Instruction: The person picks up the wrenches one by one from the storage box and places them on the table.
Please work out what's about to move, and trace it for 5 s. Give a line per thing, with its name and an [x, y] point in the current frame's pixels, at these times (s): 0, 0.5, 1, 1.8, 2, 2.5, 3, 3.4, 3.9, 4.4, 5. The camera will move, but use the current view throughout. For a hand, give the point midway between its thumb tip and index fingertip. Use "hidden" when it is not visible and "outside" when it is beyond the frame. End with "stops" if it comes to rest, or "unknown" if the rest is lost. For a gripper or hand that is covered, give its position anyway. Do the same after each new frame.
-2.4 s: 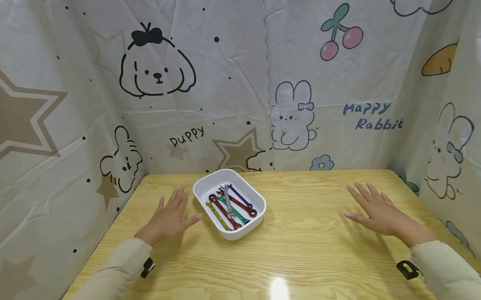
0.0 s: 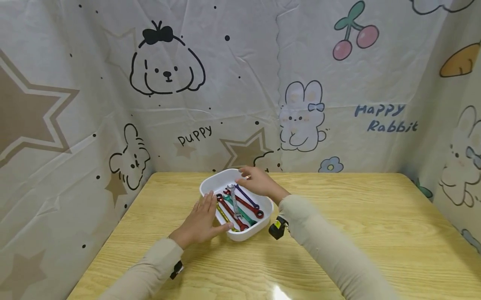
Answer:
silver open-end wrench: [234, 201] [235, 199] [235, 198] [236, 198] [235, 199] [236, 199] [237, 199] [238, 199] [236, 202] [241, 186] [283, 186]
right hand: [237, 174] [230, 189] [233, 203] [237, 207] [236, 208] [239, 205] [241, 206] [240, 206] [237, 204] [240, 189] [279, 188]

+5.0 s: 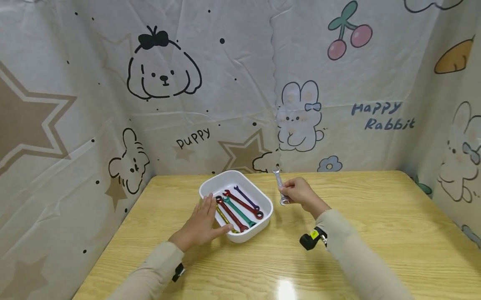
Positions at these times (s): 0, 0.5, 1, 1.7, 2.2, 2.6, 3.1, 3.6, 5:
silver open-end wrench: [281, 187] [287, 203] [287, 206] [287, 208] [287, 208] [288, 208] [288, 209] [287, 209] hidden
right hand: [278, 188] [286, 206] [284, 208] [285, 211] [286, 212] [286, 212] [287, 213] [287, 213] [250, 187]

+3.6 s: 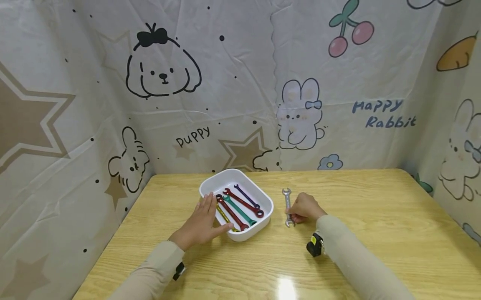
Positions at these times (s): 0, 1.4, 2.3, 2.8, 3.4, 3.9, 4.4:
right hand: [288, 212] [250, 186] [240, 197] [242, 202] [243, 204] stops

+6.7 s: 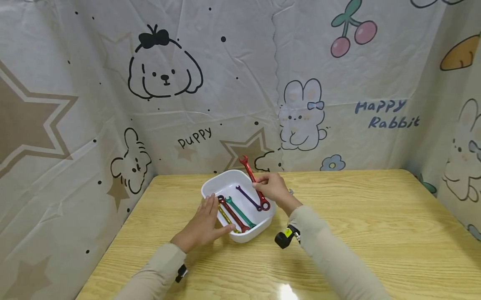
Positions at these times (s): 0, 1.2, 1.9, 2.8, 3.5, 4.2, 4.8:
red combination wrench: [255, 182] [304, 198] [308, 208] stops
right hand: [253, 184] [301, 197] [305, 208] stops

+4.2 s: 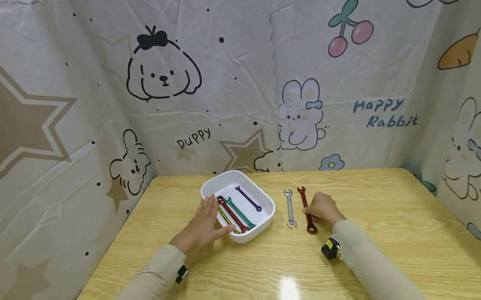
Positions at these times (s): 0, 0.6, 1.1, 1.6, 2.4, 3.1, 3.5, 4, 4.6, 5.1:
purple combination wrench: [249, 198] [249, 198] [249, 198] [249, 198] [249, 198] [240, 194] [240, 198] stops
right hand: [304, 211] [304, 210] [291, 193] [261, 189] [242, 202] [245, 201] [246, 202] [245, 203] stops

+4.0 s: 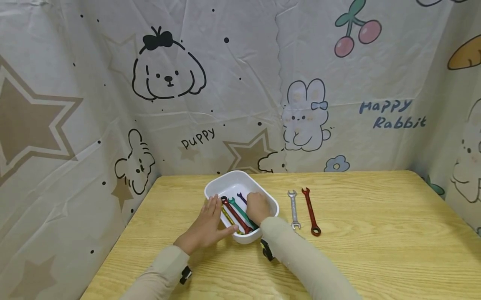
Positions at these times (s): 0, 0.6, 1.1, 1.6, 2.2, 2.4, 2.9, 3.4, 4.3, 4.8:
purple combination wrench: [244, 199] [245, 200] [245, 202] [245, 201] [245, 203] [245, 200] [260, 185] [298, 183] [325, 208] [325, 209]
right hand: [249, 204] [248, 206] [248, 207] [248, 208] [248, 206] [249, 201] [260, 187] [295, 184] [323, 208] [322, 210]

